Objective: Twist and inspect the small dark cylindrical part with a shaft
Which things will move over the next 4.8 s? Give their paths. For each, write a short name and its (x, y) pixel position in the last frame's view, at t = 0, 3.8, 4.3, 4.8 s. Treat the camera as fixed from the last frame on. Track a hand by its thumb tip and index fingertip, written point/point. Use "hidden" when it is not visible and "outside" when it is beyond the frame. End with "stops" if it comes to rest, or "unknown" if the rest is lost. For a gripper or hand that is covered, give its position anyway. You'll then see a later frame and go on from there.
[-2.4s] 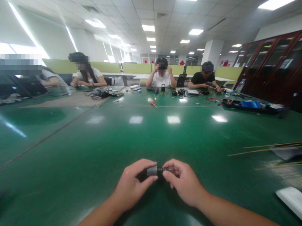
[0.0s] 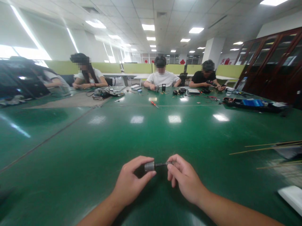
dark cylindrical metal part with shaft: (151, 166) outside (93, 201) (132, 182)
right hand: (167, 163)/(166, 166) (158, 215)/(153, 207) (157, 218)/(152, 208) (164, 176)/(162, 170)

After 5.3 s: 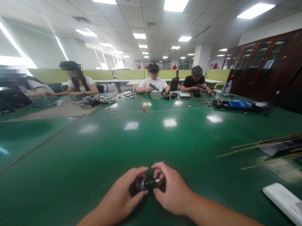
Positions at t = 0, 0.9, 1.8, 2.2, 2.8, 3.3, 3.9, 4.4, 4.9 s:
small metal coil spring: (154, 182) (155, 184) (156, 184) (156, 183) (156, 182) (156, 181) (156, 180) (157, 179) (157, 177)
left hand: (142, 190)/(148, 174) (147, 193)/(149, 182) (147, 192)/(150, 181) (147, 192)/(150, 181) (146, 190)/(149, 180) (146, 190)/(148, 178) (145, 189)/(148, 178) (144, 188)/(147, 176) (143, 187)/(146, 175)
right hand: (157, 194)/(152, 172) (156, 193)/(152, 189) (154, 189)/(154, 189) (154, 188)/(154, 189) (154, 187)/(154, 188) (154, 186)/(154, 186) (154, 185)/(154, 186) (155, 184)/(154, 184) (154, 181)/(155, 182)

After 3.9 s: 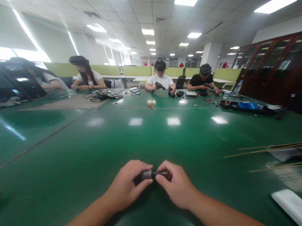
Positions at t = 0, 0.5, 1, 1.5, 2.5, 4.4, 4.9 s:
dark cylindrical metal part with shaft: (148, 175) (147, 173) (146, 172) (146, 171) (143, 169) hidden hidden
small metal coil spring: (160, 173) (161, 172) (162, 170) (162, 169) (163, 168) stops
left hand: (149, 180)/(153, 170) (148, 179)/(151, 168) (147, 178)/(150, 168) (147, 177)/(149, 166) (145, 175)/(147, 164) unknown
right hand: (159, 178)/(158, 178) (159, 176)/(158, 177) (159, 174)/(159, 175) (159, 172)/(159, 173) (160, 170)/(161, 171) (164, 158)/(163, 172) (164, 158)/(163, 171)

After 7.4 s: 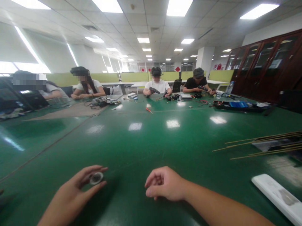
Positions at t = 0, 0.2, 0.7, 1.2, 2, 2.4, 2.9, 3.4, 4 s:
dark cylindrical metal part with shaft: (96, 178) (140, 167) (144, 171) (146, 172) (146, 171) stops
small metal coil spring: hidden (145, 164) (156, 171) (159, 174) (159, 173) stops
left hand: (114, 178)/(111, 169) (143, 173)/(144, 164) (149, 179)/(152, 165) (150, 182)/(151, 174) (151, 179)/(151, 173) stops
right hand: (144, 197)/(146, 188) (157, 174)/(155, 162) (158, 180)/(155, 167) (159, 182)/(154, 172) (156, 178)/(154, 174) stops

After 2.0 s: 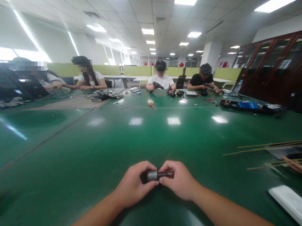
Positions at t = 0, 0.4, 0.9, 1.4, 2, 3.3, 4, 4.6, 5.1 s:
dark cylindrical metal part with shaft: (153, 176) (153, 176) (153, 175) (153, 175) (152, 174) (152, 172) (151, 170) (150, 169) (149, 168)
small metal coil spring: (164, 175) (164, 174) (164, 174) (164, 174) (164, 173) (165, 170) (165, 169) (166, 168) (166, 167)
left hand: (156, 181)/(156, 174) (156, 181)/(156, 175) (156, 181)/(156, 174) (156, 181)/(156, 173) (156, 180)/(155, 172) (155, 177)/(155, 169) (154, 175)/(154, 167) (153, 174)/(153, 166) (152, 173)/(152, 165)
right hand: (161, 181)/(160, 176) (161, 181)/(160, 177) (161, 180)/(160, 176) (161, 180)/(160, 177) (161, 179)/(162, 176) (160, 176)/(163, 173) (160, 174)/(164, 172) (160, 172)/(164, 170) (161, 171)/(165, 169)

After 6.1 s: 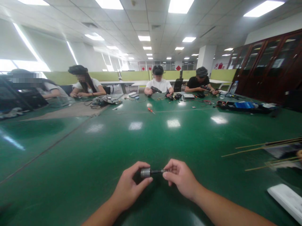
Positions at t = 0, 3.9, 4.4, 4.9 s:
dark cylindrical metal part with shaft: (147, 173) hidden hidden (111, 170)
right hand: (162, 176)/(166, 173) (154, 207)/(150, 205) (154, 207)/(151, 206) (157, 191)/(156, 184)

